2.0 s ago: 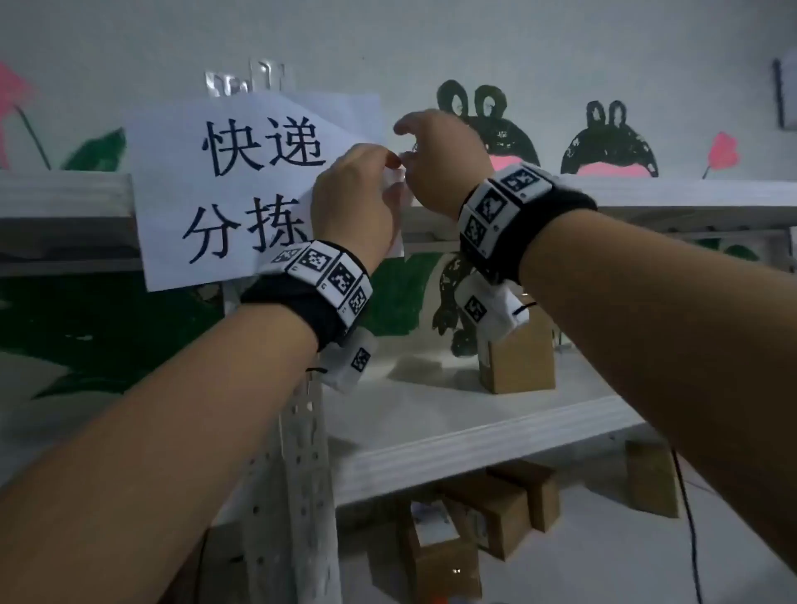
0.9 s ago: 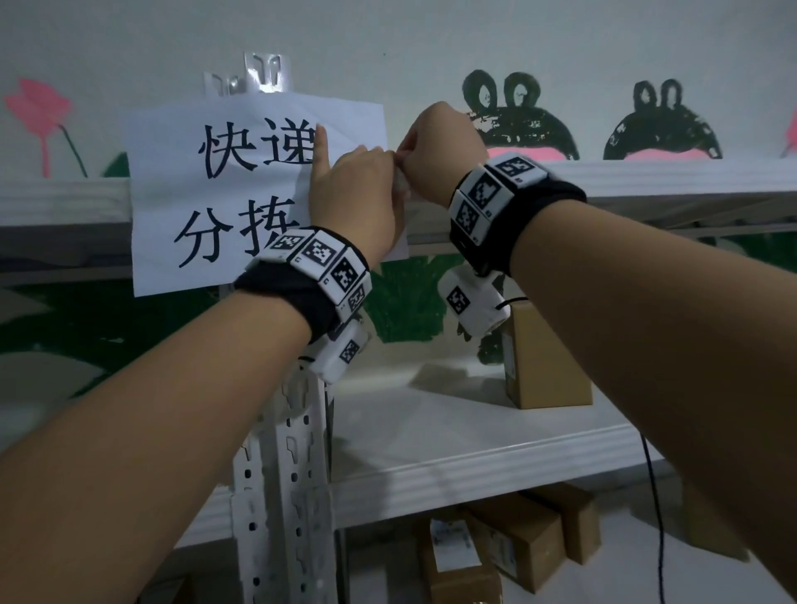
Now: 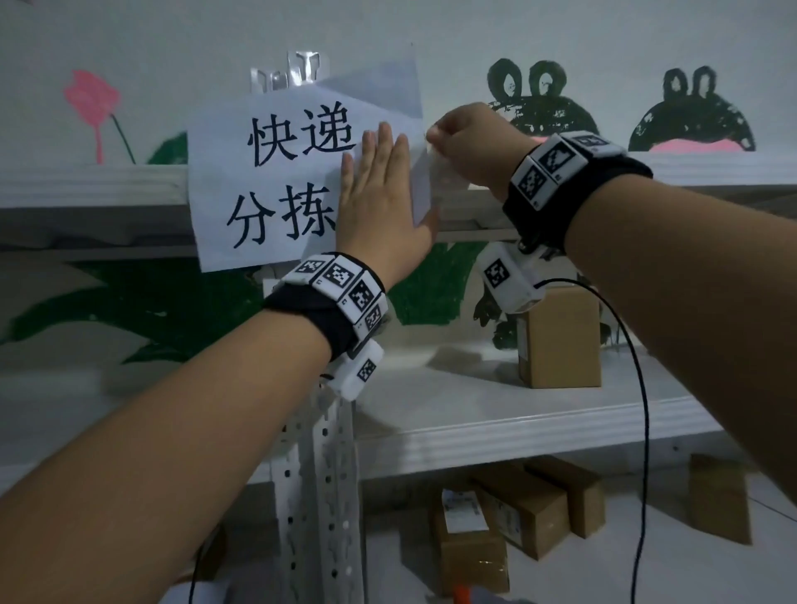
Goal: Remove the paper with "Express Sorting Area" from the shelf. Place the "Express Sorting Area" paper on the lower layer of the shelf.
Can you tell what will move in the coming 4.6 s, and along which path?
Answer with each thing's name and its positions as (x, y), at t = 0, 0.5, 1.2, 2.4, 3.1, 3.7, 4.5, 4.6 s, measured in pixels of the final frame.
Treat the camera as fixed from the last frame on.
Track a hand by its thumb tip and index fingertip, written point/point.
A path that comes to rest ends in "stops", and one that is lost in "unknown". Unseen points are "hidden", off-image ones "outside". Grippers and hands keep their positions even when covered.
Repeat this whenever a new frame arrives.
white paper sign reading 快递分拣区 (Express Sorting Area): (309, 172) (295, 161) (258, 146) (287, 155) (260, 182) (119, 319) (147, 380) (157, 384)
left hand: (435, 207)/(397, 133) (358, 196)/(321, 169) (210, 211)/(222, 214) (189, 178)/(214, 211) (150, 194)/(171, 217) outside (90, 399)/(88, 389) (108, 413)/(105, 412)
right hand: (430, 128)/(430, 148) (370, 131)/(381, 132) (317, 113)/(324, 127) (345, 127)/(359, 144) (324, 152)/(328, 165) (230, 317)/(241, 340) (210, 375)/(203, 382) (219, 378)/(220, 383)

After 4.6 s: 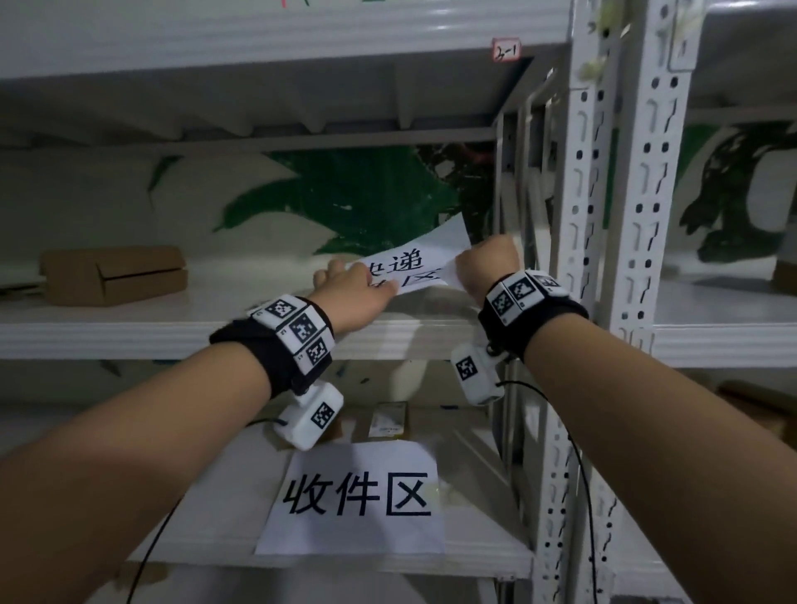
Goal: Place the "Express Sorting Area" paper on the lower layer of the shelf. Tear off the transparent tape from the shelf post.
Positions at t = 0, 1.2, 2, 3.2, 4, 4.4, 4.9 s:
white paper sign reading 快递分拣区 (Express Sorting Area): (408, 262) (385, 305) stops
white paper sign reading 收件区 (Receiving Area): (355, 497) (355, 497) (357, 494) (359, 479) stops
small scrap of yellowish transparent tape: (689, 20) (689, 20) (689, 20) (689, 20) (698, 8) (694, 11) (652, 107)
left hand: (395, 280)/(373, 283) (323, 404)/(322, 376) (321, 502)/(292, 504) (481, 349)/(489, 346) (584, 200)/(598, 116) (588, 211)/(593, 128) (602, 140)/(601, 127)
right hand: (470, 260)/(467, 265) (427, 415)/(424, 424) (441, 480)/(450, 476) (571, 303)/(559, 304) (695, 14)/outside (702, 6)/(693, 14) (654, 107)/(654, 110)

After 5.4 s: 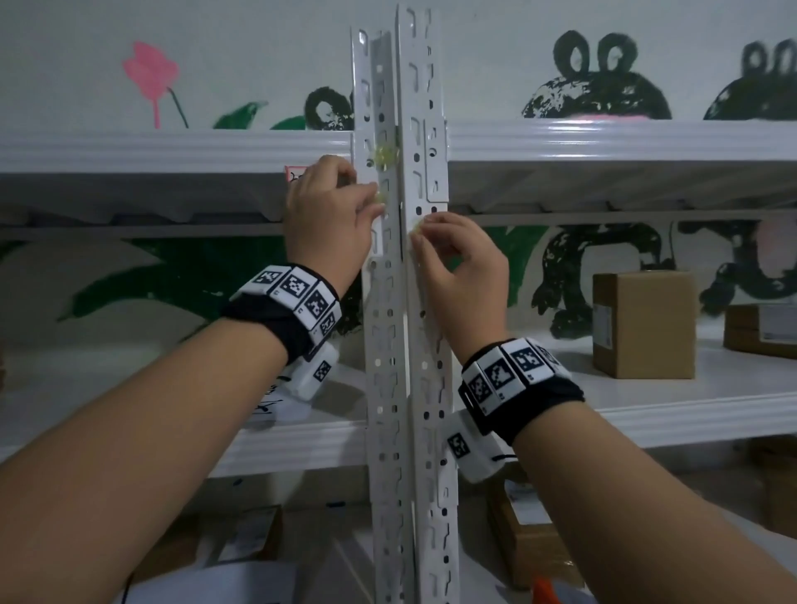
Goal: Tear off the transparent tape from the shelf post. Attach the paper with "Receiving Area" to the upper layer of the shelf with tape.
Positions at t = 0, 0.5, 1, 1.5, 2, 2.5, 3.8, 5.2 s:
small scrap of yellowish transparent tape: (415, 230) (424, 236) (431, 237) (416, 258) (380, 389) outside hidden hidden
small scrap of yellowish transparent tape: (385, 156) (385, 156) (392, 168) (402, 263) (380, 372) (232, 600) hidden hidden
left hand: (379, 201)/(370, 191) (389, 204)/(372, 201) (389, 164)/(388, 163) (409, 276)/(397, 259) (368, 372)/(349, 348) (208, 603)/(214, 590) outside outside
right hand: (422, 235)/(422, 228) (431, 249)/(431, 236) (432, 256)/(432, 239) (423, 259)/(423, 250) (395, 381)/(384, 356) outside/(248, 563) outside outside

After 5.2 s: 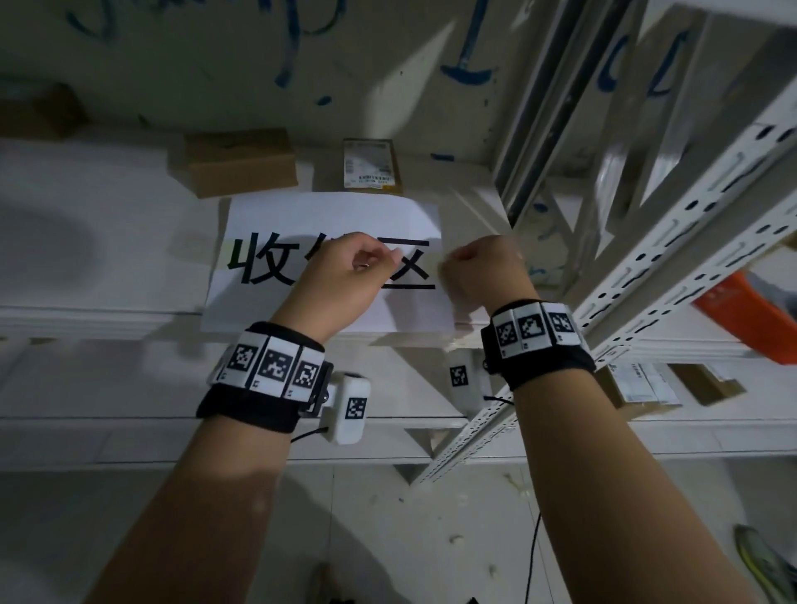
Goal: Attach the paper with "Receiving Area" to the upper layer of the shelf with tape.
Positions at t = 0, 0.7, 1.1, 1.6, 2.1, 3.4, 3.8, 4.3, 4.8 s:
white paper sign reading 收件区 (Receiving Area): (330, 264) (407, 274) (538, 232) outside hidden hidden hidden hidden hidden
left hand: (397, 249)/(392, 254) (388, 256)/(390, 251) (432, 276)/(353, 273) (771, 230)/(611, 183) unknown
right hand: (452, 263)/(449, 272) (528, 228)/(563, 209) outside outside unknown

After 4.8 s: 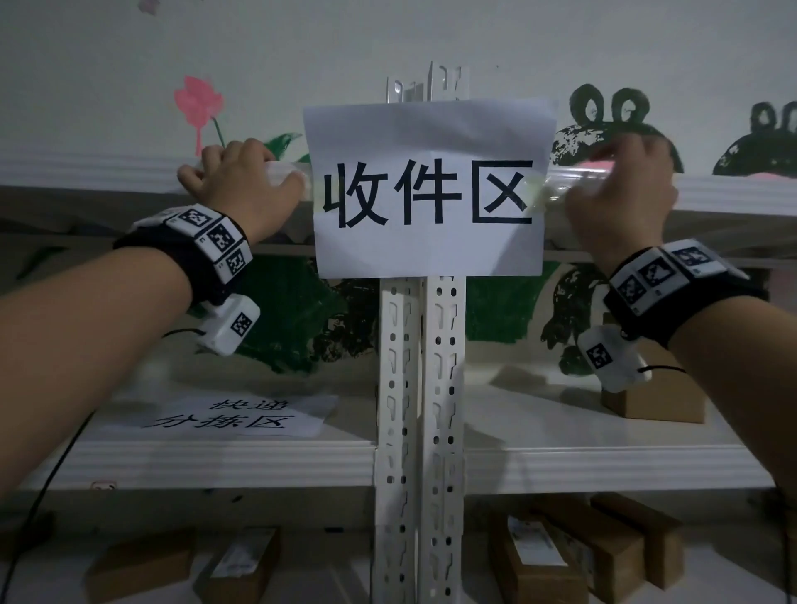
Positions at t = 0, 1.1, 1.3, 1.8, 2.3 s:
left hand: (293, 172)/(270, 167) (318, 172)/(266, 162) (313, 175)/(269, 166) (303, 175)/(268, 167) (348, 193)/(302, 152)
right hand: (577, 181)/(589, 159) (468, 173)/(516, 128) (532, 194)/(573, 148) (568, 197)/(580, 165) (508, 190)/(545, 157)

